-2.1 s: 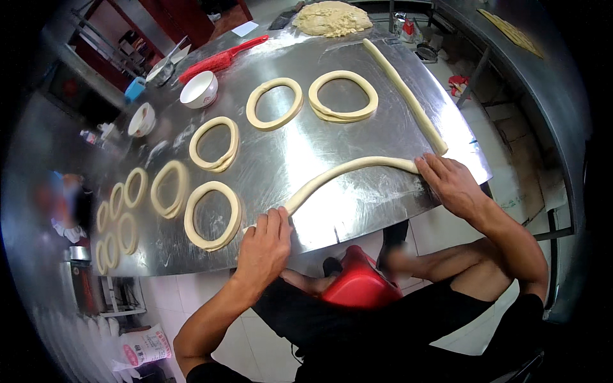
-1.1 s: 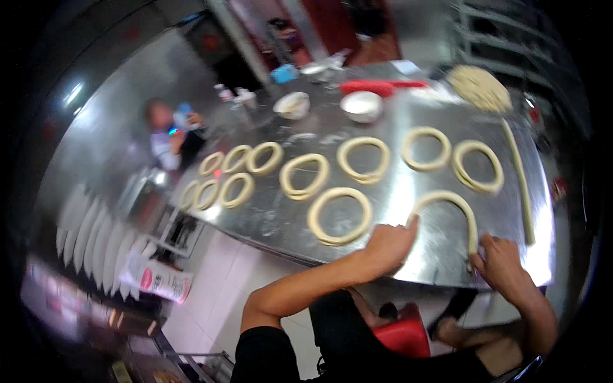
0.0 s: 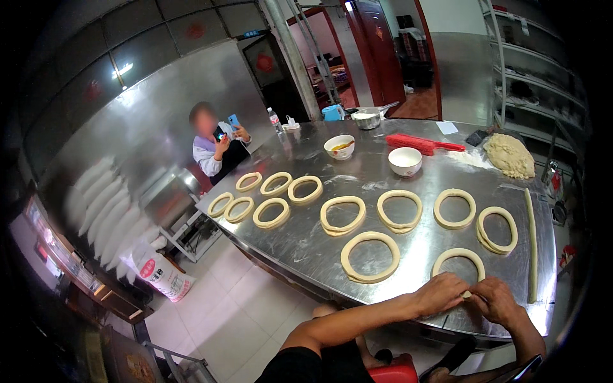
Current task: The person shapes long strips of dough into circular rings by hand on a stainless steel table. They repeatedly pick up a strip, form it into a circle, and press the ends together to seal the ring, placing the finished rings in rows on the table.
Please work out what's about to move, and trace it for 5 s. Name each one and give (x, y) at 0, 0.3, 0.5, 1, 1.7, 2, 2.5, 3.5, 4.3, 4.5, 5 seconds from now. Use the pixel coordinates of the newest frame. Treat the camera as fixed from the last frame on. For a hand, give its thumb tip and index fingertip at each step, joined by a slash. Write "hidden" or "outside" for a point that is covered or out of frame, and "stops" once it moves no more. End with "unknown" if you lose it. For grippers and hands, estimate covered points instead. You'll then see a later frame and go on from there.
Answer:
long dough strip: (458, 252) (459, 252) (460, 252) (460, 252) (466, 254) (472, 255) stops
left hand: (457, 301)/(462, 291) (450, 307)/(456, 296) (445, 308)/(448, 301) (453, 294)/(459, 285) (453, 296)/(454, 290) (449, 301)/(454, 293) (449, 297)/(449, 292) (446, 298)/(451, 292) (448, 305)/(451, 294) (449, 302)/(452, 293) (456, 304)/(458, 291)
right hand: (472, 302)/(474, 294) (467, 308)/(470, 299) (468, 308)/(472, 299) (460, 302)/(465, 294) (467, 313)/(467, 300) (470, 305)/(469, 299) (461, 302)/(465, 299) (459, 303)/(461, 297) (458, 303)/(462, 291) (462, 303)/(464, 288) (469, 295)/(469, 284)

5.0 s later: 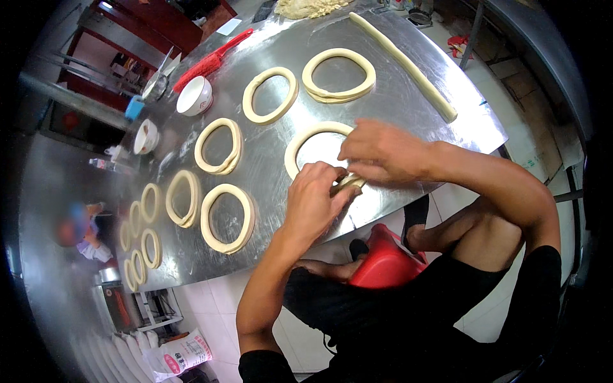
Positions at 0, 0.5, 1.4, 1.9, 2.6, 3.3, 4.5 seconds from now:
left hand: (352, 189)/(343, 174) (352, 184)/(348, 179) (326, 187)/(318, 171) (327, 184)/(325, 175) (327, 184)/(329, 176) (325, 188)/(329, 178) (332, 190)/(331, 182)
right hand: (356, 172)/(347, 161) (340, 139)/(348, 124) (355, 188)/(349, 167) (342, 183)/(347, 172) (342, 185)/(351, 173) (343, 191)/(338, 178) (349, 187)/(347, 177)

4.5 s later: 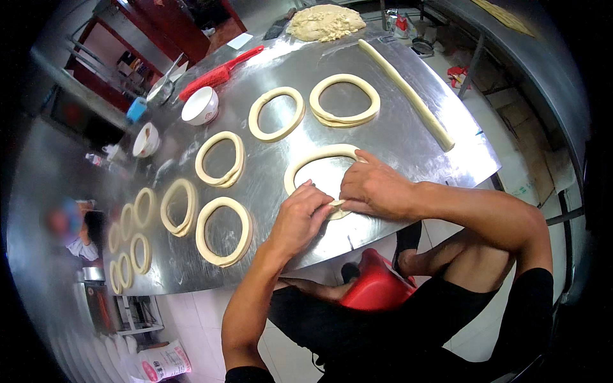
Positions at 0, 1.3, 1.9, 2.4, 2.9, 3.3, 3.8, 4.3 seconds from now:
left hand: (331, 210)/(330, 202) (331, 212)/(333, 199) (340, 214)/(341, 196) (341, 211)/(336, 198) (340, 211)/(334, 202) stops
right hand: (348, 209)/(346, 199) (346, 216)/(345, 200) (360, 197)/(351, 185) (354, 198)/(340, 192) (351, 204)/(337, 193) (346, 208)/(343, 200) (349, 208)/(344, 198) (348, 203)/(345, 195)

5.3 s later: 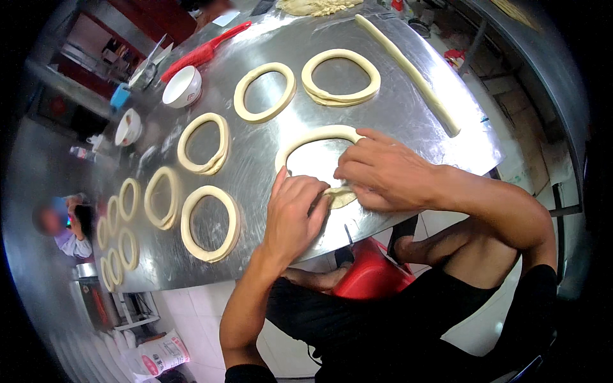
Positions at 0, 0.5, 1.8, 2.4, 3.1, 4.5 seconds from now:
long dough strip: (319, 133) (321, 133) (320, 133) (320, 133) (322, 132) (353, 173)
left hand: (324, 198)/(323, 186) (322, 193)/(325, 179) (330, 198)/(329, 185) (327, 200)/(329, 185) (328, 221)/(326, 200) (294, 135)/(301, 140)
right hand: (357, 195)/(343, 180) (370, 190)/(336, 184) (373, 184)/(340, 185) (351, 195)/(339, 178) (346, 209)/(345, 196) (332, 102)/(333, 107)

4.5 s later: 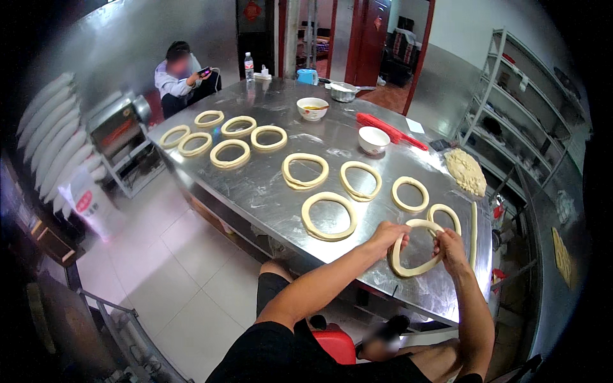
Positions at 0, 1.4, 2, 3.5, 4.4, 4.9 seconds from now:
long dough strip: (414, 272) (260, 160) (266, 160) (292, 169) stops
long dough strip: (474, 237) (474, 237) (474, 237) (486, 250) (491, 239) (444, 260)
left hand: (409, 229)/(407, 235) (278, 195)/(272, 186) (266, 197)/(260, 192) (447, 195)/(460, 187) (468, 201)/(468, 193) (377, 259)/(376, 243)
right hand: (438, 233)/(435, 235) (442, 246)/(440, 244) (456, 271)/(455, 266) (467, 280)/(466, 277) (478, 271)/(477, 274) (445, 294)/(455, 289)

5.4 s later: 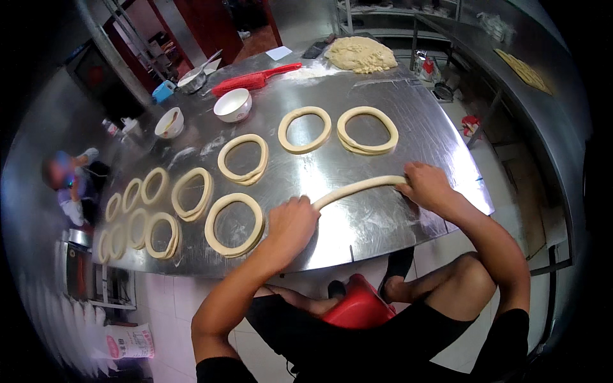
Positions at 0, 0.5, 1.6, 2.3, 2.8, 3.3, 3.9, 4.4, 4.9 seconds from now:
long dough strip: (351, 189) (349, 168) stops
left hand: (318, 214)/(305, 210) (309, 222)/(288, 206) (353, 232)/(353, 217) (331, 237)/(332, 221) (331, 228)/(330, 215) (344, 229)/(347, 215) (342, 221)/(340, 217) (344, 226)/(346, 218) (345, 228)/(345, 215)
right hand: (396, 187)/(408, 180) (393, 200)/(400, 184) (367, 228)/(367, 216) (361, 231)/(355, 215) (345, 231)/(342, 220) (368, 226)/(365, 218) (356, 225)/(362, 218) (356, 228)/(358, 218) (357, 225)/(354, 214)

